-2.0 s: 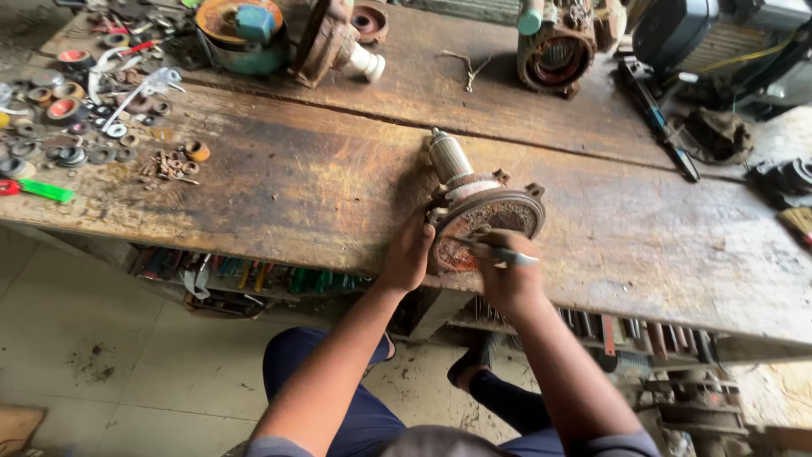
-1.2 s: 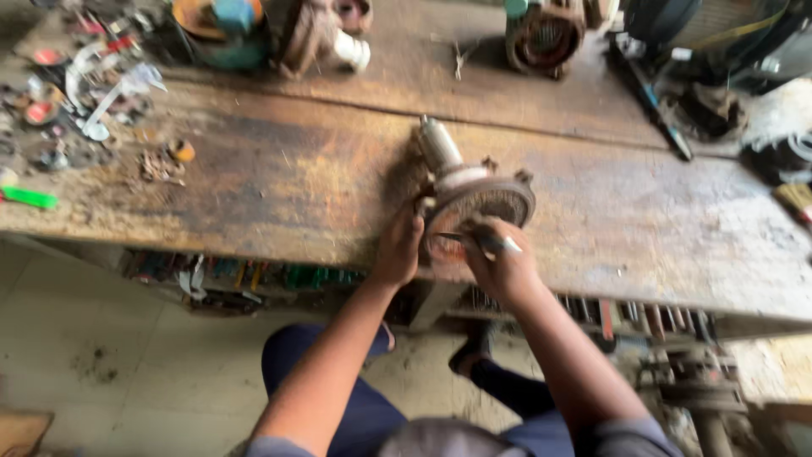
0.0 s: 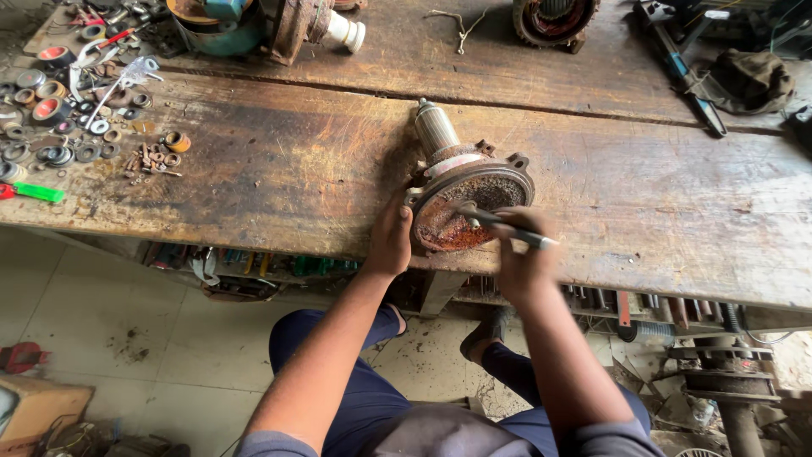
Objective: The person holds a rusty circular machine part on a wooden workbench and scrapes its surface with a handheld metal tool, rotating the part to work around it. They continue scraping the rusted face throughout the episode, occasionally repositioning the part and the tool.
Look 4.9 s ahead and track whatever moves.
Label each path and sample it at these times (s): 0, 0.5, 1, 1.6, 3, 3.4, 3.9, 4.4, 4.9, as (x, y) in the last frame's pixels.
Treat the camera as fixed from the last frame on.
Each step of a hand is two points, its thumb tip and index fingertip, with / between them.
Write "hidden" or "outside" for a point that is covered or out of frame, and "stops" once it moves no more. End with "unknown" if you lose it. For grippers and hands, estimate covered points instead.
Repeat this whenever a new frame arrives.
rusty circular pump plate with rotor shaft: (466, 187) (449, 182) (447, 183) (448, 182) (449, 183) (445, 183) stops
metal scraping chisel: (505, 226) (479, 224) (481, 220) (483, 222) (511, 227) (508, 236) (482, 218) (507, 219) (482, 215)
left hand: (394, 205)/(406, 175) (382, 207)/(394, 179) (382, 208)/(390, 178) (385, 208)/(393, 178) (386, 206)/(398, 176) (382, 205)/(397, 176) (375, 204)/(388, 178) (376, 208)/(390, 179) (377, 203)/(380, 179)
right hand: (499, 229)/(511, 219) (472, 227)/(479, 216) (474, 214)/(481, 206) (471, 217)/(471, 211) (515, 231)/(526, 220) (507, 227)/(515, 217) (482, 221)/(486, 209) (507, 218)/(507, 208) (483, 218)/(482, 205)

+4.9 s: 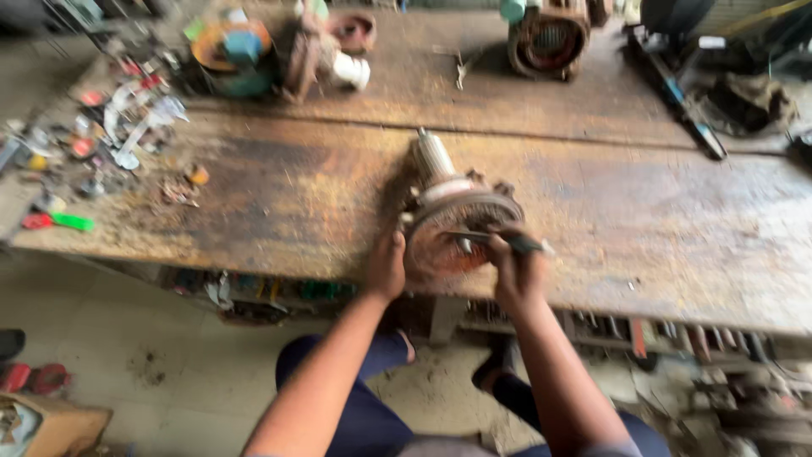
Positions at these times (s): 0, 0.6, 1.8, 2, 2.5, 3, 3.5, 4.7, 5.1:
rusty circular pump plate with rotor shaft: (458, 212) (460, 209) (457, 211) (460, 210) (466, 208) (474, 205) stops
metal scraping chisel: (497, 240) (496, 242) (499, 251) (500, 251) (489, 240) (522, 229) (517, 234) (497, 239) (490, 244)
left hand: (397, 230)/(399, 208) (401, 231)/(409, 215) (398, 231)/(408, 208) (400, 230)/(409, 206) (411, 224)/(413, 204) (420, 223)/(431, 200) (424, 223)/(434, 194) (423, 221)/(437, 201) (424, 221)/(440, 202)
right hand: (498, 243)/(497, 231) (495, 243)/(495, 233) (491, 248)/(492, 238) (489, 249)/(490, 236) (477, 240)/(475, 233) (508, 230)/(514, 216) (518, 239)/(526, 227) (503, 239)/(510, 233) (495, 248)/(501, 233)

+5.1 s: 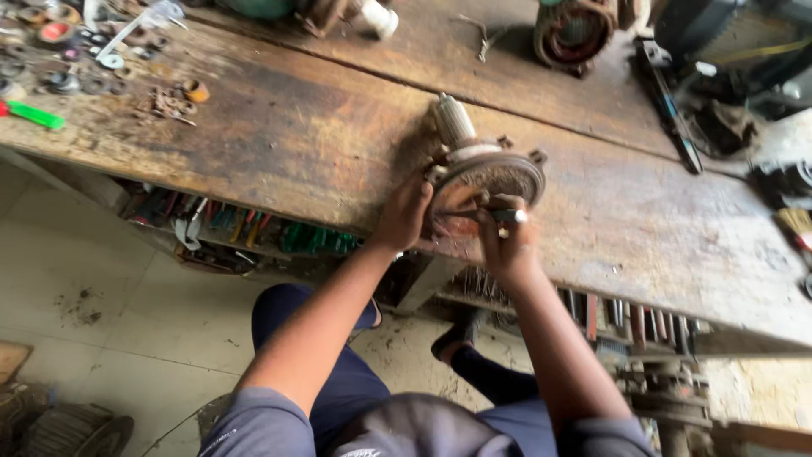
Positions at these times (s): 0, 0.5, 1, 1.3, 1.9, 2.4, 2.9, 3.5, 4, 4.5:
metal scraping chisel: (486, 215) (502, 215) (528, 213) (534, 219) (512, 222) (503, 225) (471, 228) (494, 229) (490, 232) (511, 239)
left hand: (428, 182)/(441, 168) (432, 183)/(440, 159) (438, 184)/(449, 157) (447, 186)/(454, 162) (439, 188)/(448, 159) (432, 188)/(444, 164) (436, 184)/(445, 162) stops
right hand: (490, 219)/(499, 205) (495, 217)/(501, 200) (524, 209)/(535, 203) (530, 211)/(540, 204) (511, 218)/(520, 207) (518, 213)/(509, 206) (475, 233)/(480, 220) (488, 229)/(491, 215) (488, 239)/(484, 220) (503, 234)/(506, 225)

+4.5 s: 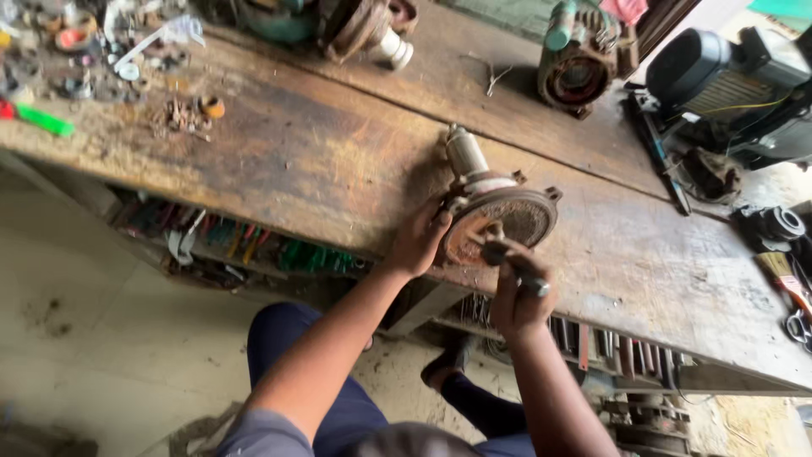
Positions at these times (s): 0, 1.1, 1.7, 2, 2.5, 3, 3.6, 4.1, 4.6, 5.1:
metal scraping chisel: (516, 268) (505, 247) (500, 257) (503, 258) (517, 277) (555, 269) (529, 257) (504, 244) (536, 248) (511, 240)
left hand: (447, 215)/(457, 191) (444, 215)/(455, 192) (440, 215)/(447, 198) (440, 215)/(447, 195) (440, 217)/(447, 193) (440, 221)/(439, 190) (446, 225)/(448, 196) (451, 221)/(458, 201) stops
right hand: (508, 263)/(512, 254) (508, 247)/(513, 235) (489, 251)/(488, 241) (490, 257)/(488, 243) (526, 279)/(525, 269) (553, 271)/(561, 260) (514, 248)/(526, 231) (501, 249)/(504, 240) (522, 239)/(525, 228) (505, 248)/(506, 240)

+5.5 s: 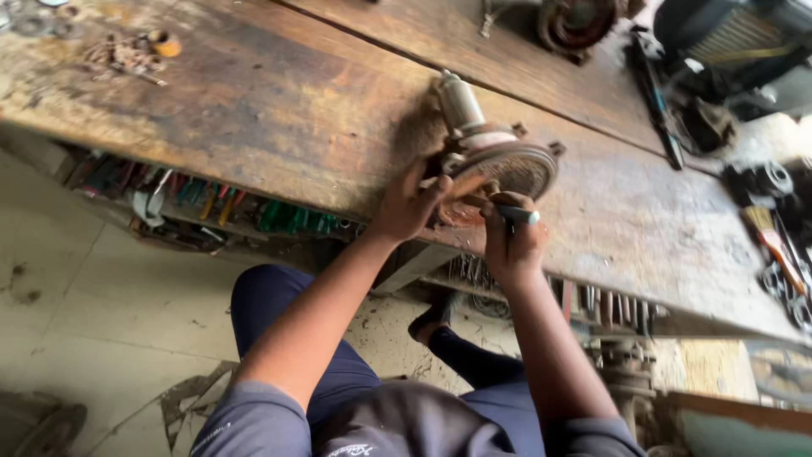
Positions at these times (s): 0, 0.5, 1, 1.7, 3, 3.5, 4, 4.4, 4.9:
metal scraping chisel: (502, 209) (515, 215) (528, 217) (493, 209) (532, 226) (517, 216) (488, 212) (511, 203) (509, 217)
left hand: (447, 179)/(448, 155) (446, 180)/(445, 149) (443, 181)/(446, 157) (448, 174)/(449, 155) (433, 181)/(433, 148) (431, 183)/(432, 156) (430, 182)/(431, 152) (434, 182)/(431, 156) (435, 183)/(440, 154)
right hand: (499, 212)/(506, 200) (528, 218)/(522, 201) (515, 208)/(520, 198) (492, 215)/(494, 205) (536, 234)/(544, 224) (538, 219)/(526, 205) (493, 214)/(503, 208) (498, 205)/(508, 194) (496, 220)/(503, 209)

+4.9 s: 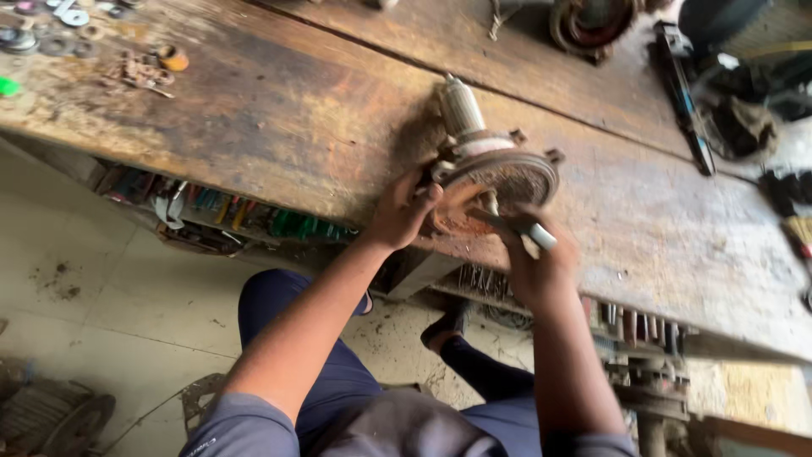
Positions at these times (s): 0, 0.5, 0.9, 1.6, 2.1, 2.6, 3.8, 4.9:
rusty circular pump plate with rotor shaft: (486, 166) (491, 164) (497, 163) (502, 165) (505, 161) (493, 159) (488, 164) (494, 174)
metal scraping chisel: (515, 226) (531, 226) (541, 223) (486, 246) (515, 257) (608, 249) (551, 256) (548, 231)
left hand: (436, 191)/(445, 161) (442, 187)/(450, 160) (447, 188)/(452, 154) (456, 183)/(461, 158) (462, 183)/(468, 159) (466, 181)/(458, 145) (519, 165)/(490, 126) (516, 137)/(509, 139)
right hand: (503, 229)/(509, 217) (522, 220)/(537, 203) (534, 222)/(545, 202) (478, 241)/(490, 231) (504, 253)/(515, 240) (631, 247)/(631, 241) (553, 255)/(548, 246) (543, 224)/(553, 217)

